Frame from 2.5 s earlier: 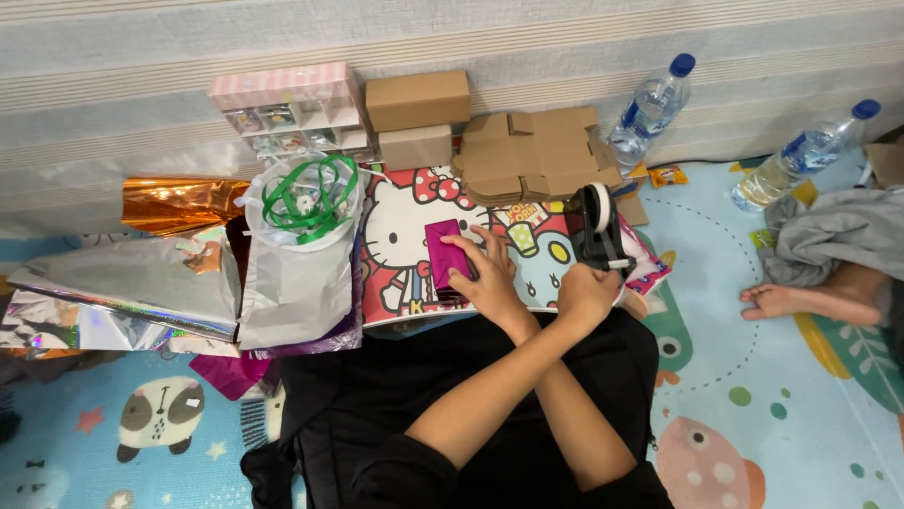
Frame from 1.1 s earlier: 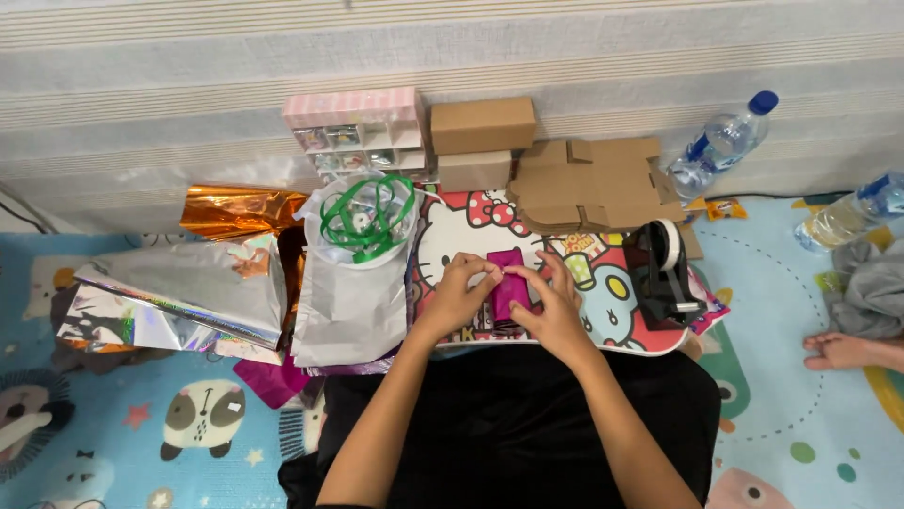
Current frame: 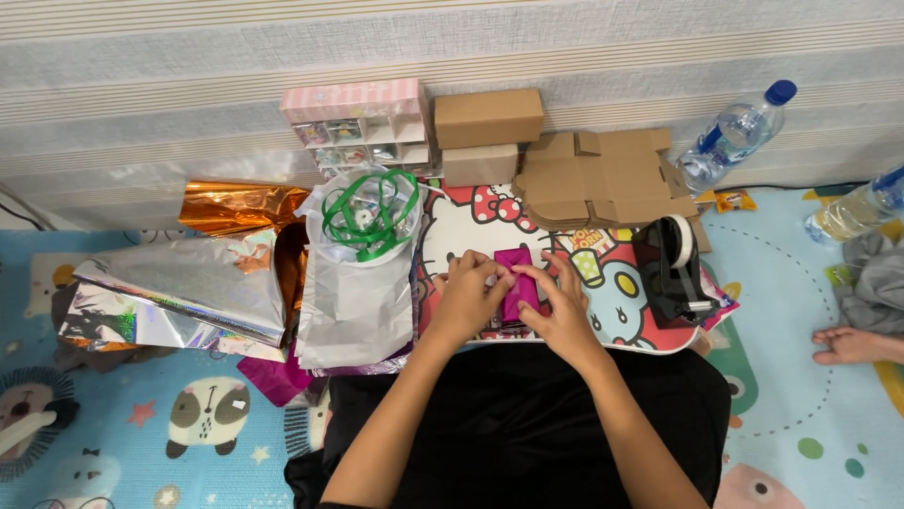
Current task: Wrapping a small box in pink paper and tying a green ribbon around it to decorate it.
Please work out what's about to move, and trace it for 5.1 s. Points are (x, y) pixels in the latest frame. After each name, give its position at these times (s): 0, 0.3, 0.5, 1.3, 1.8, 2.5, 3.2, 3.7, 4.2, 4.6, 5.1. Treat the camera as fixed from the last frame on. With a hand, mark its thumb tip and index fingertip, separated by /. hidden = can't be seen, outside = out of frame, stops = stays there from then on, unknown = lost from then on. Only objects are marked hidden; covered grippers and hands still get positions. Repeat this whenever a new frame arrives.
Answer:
small box wrapped in pink foil paper: (517, 286) (517, 286) (517, 286) (516, 286) (516, 286) (513, 283) (508, 290) (493, 289) (495, 298) stops
left hand: (510, 282)/(505, 282) (508, 282)/(502, 283) (508, 285)/(501, 285) (519, 276)/(509, 249) (518, 273)/(515, 250) (517, 271)/(513, 247) (485, 257)/(497, 243) (476, 294)/(462, 262) (446, 297)/(430, 267) (492, 303)/(460, 267) (457, 296)/(443, 268)
right hand: (520, 309)/(514, 267) (520, 308)/(514, 267) (519, 309)/(513, 268) (518, 307)/(515, 263) (520, 301)/(510, 284) (523, 299)/(509, 290) (504, 321)/(528, 274) (475, 329)/(486, 285) (539, 298)/(574, 261) (497, 318)/(543, 266) (530, 310)/(572, 269)

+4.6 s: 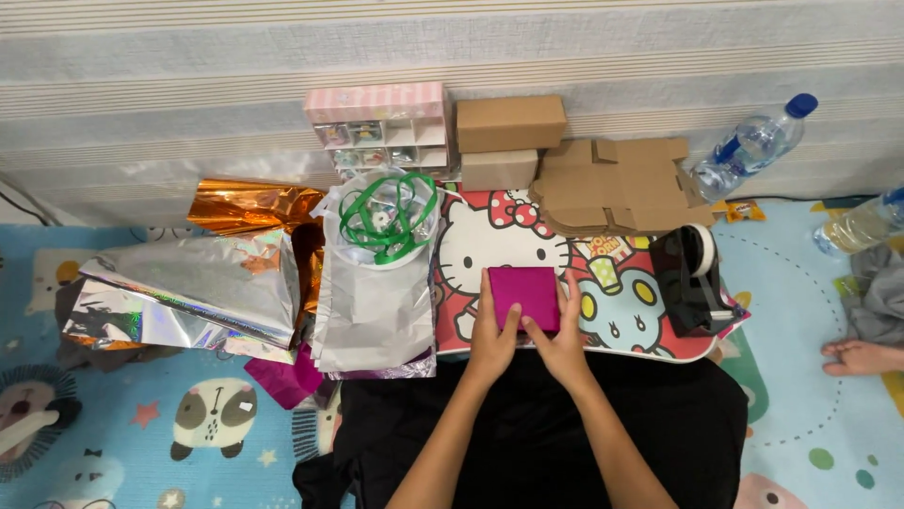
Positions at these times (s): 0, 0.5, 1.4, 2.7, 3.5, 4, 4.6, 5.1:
small box wrapped in pink foil paper: (524, 298) (523, 297) (524, 281) (522, 282) (528, 292) (520, 282) (502, 276) (502, 276)
long green ribbon: (387, 215) (387, 215) (387, 215) (387, 215) (387, 215) (387, 215) (384, 208) (360, 200)
left hand: (517, 305)/(484, 268) (483, 297)/(468, 269) (478, 299)/(479, 281) (489, 284)/(475, 264) (514, 301)/(489, 263) (493, 306)/(476, 278) (499, 326)/(469, 295) (419, 300)/(430, 291)
right hand: (522, 319)/(568, 269) (554, 312)/(597, 273) (547, 292)/(574, 259) (546, 297)/(555, 272) (536, 328)/(559, 290) (548, 299)/(551, 264) (432, 218)/(416, 204) (407, 200)/(406, 191)

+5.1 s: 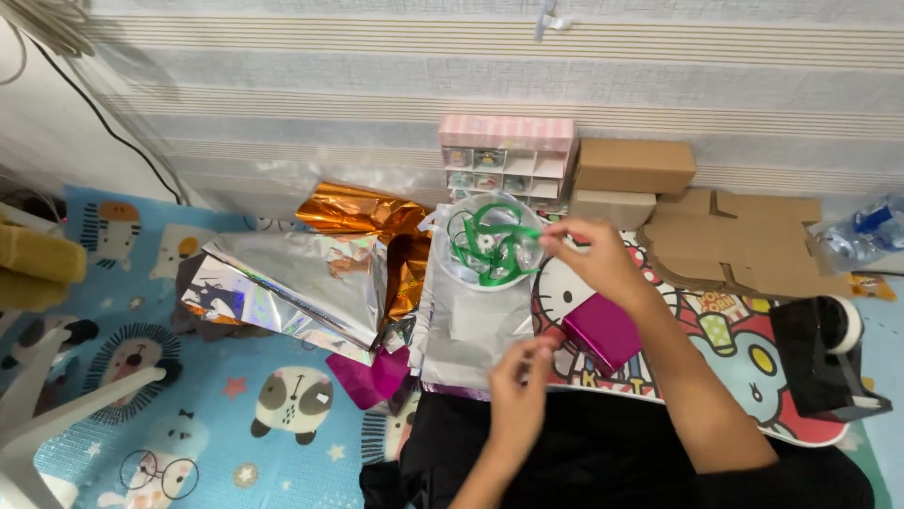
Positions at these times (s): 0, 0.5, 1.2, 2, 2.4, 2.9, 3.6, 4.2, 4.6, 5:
long green ribbon: (497, 240) (513, 299) (638, 348) (699, 365) (666, 377) (649, 404) (593, 398) (606, 398) (620, 380) (625, 375)
left hand: (547, 353)/(557, 345) (519, 295)/(535, 286) (489, 285)/(499, 275) (388, 311)/(398, 300) (462, 335)/(476, 361) (503, 376)/(522, 388) (463, 353)/(474, 351) (488, 358)/(500, 327) (626, 427)/(610, 380) (579, 356)/(587, 346)
right hand: (543, 247)/(541, 236) (563, 344)/(564, 352) (847, 421)/(842, 422) outside (764, 417)/(755, 408) (656, 379)/(643, 370) (630, 454)/(602, 460) (667, 396)/(650, 379) (668, 395)/(657, 376) (685, 397)/(669, 383)

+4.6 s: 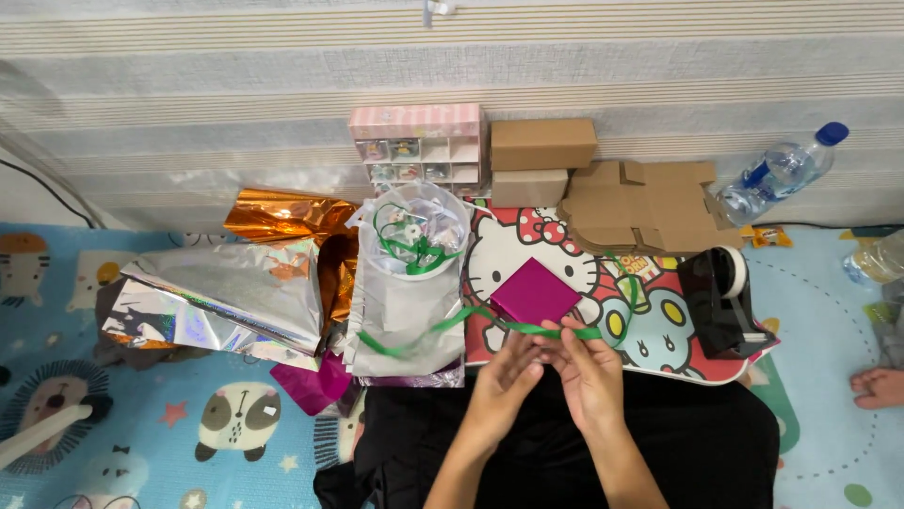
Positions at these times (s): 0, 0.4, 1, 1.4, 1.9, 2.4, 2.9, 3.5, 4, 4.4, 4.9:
small box wrapped in pink foil paper: (534, 296) (534, 296) (534, 296) (534, 296) (534, 296) (534, 296) (536, 298) (544, 299) (546, 304) (560, 318) (567, 333)
long green ribbon: (523, 328) (523, 322) (535, 305) (546, 309) (543, 302) (534, 293) (527, 316) (543, 307) (542, 327) (501, 283) (509, 297)
left hand: (535, 372)/(523, 332) (485, 312)/(495, 303) (468, 289)/(478, 287) (458, 292)/(470, 292) (481, 288)/(467, 261) (477, 245)/(483, 240) (505, 270)/(496, 280) (514, 255)/(501, 290) (507, 251)/(514, 280) (522, 276)/(528, 290) (523, 319)/(524, 310)
right hand: (571, 337)/(562, 322) (585, 337)/(573, 327) (662, 326)/(653, 321) (683, 332)/(668, 331) (638, 335)/(652, 314) (578, 341)/(576, 343) (566, 338)/(564, 335) (579, 333)/(571, 322) (591, 314)/(596, 302) (598, 308)/(593, 304) (606, 336)/(596, 335)

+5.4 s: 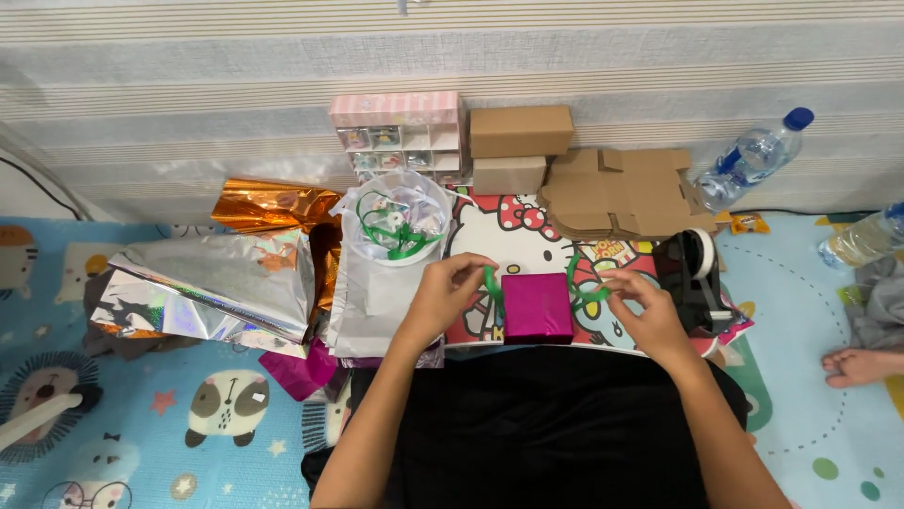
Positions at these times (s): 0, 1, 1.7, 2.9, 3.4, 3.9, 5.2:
long green ribbon: (493, 287) (527, 273) (535, 268) (576, 258) (612, 230) (601, 240) (561, 265)
left hand: (484, 276)/(494, 268) (535, 264)/(536, 255) (568, 236)/(563, 218) (561, 221)/(575, 208) (572, 212)/(574, 202) (593, 221)/(594, 205) (545, 196)/(544, 190)
right hand: (608, 299)/(601, 273) (611, 253)/(600, 253) (596, 230)/(587, 225) (622, 201)/(622, 204) (619, 191)/(627, 193) (599, 203)/(616, 174) (652, 258)/(666, 245)

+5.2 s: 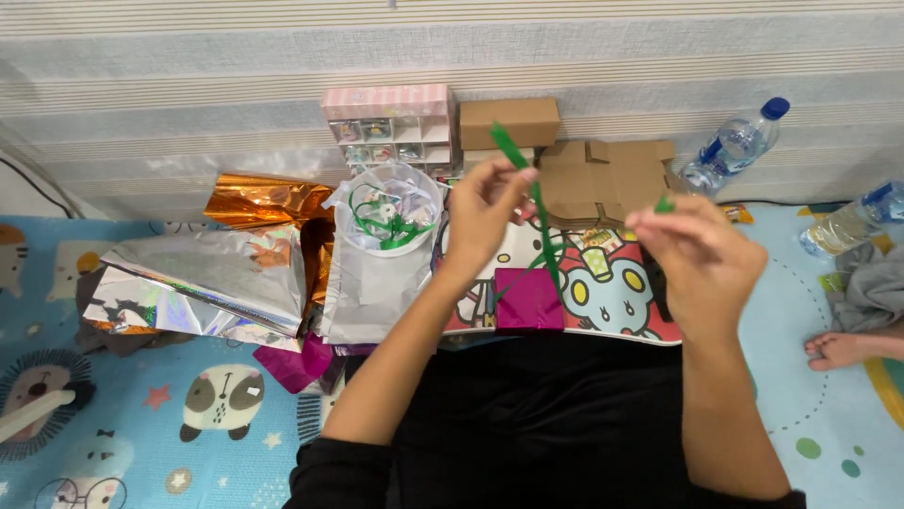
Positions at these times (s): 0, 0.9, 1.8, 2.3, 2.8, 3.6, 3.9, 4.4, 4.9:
long green ribbon: (547, 243) (523, 292) (527, 289) (530, 281) (527, 282) (526, 287) (527, 288) (523, 285) (519, 294)
left hand: (530, 176)/(530, 170) (515, 248)/(495, 239) (513, 266)/(513, 265) (513, 270)/(511, 264) (516, 272)/(518, 266) (504, 273)/(502, 272) (499, 267)/(496, 270) (501, 261)/(499, 260) (511, 255)/(506, 252)
right hand: (633, 233)/(646, 219) (567, 366)/(565, 354) (562, 299)/(560, 292) (556, 290)/(553, 281) (556, 301)/(554, 293) (560, 292)/(567, 286) (563, 287)/(568, 282) (561, 291)/(557, 295) (529, 350)/(519, 352)

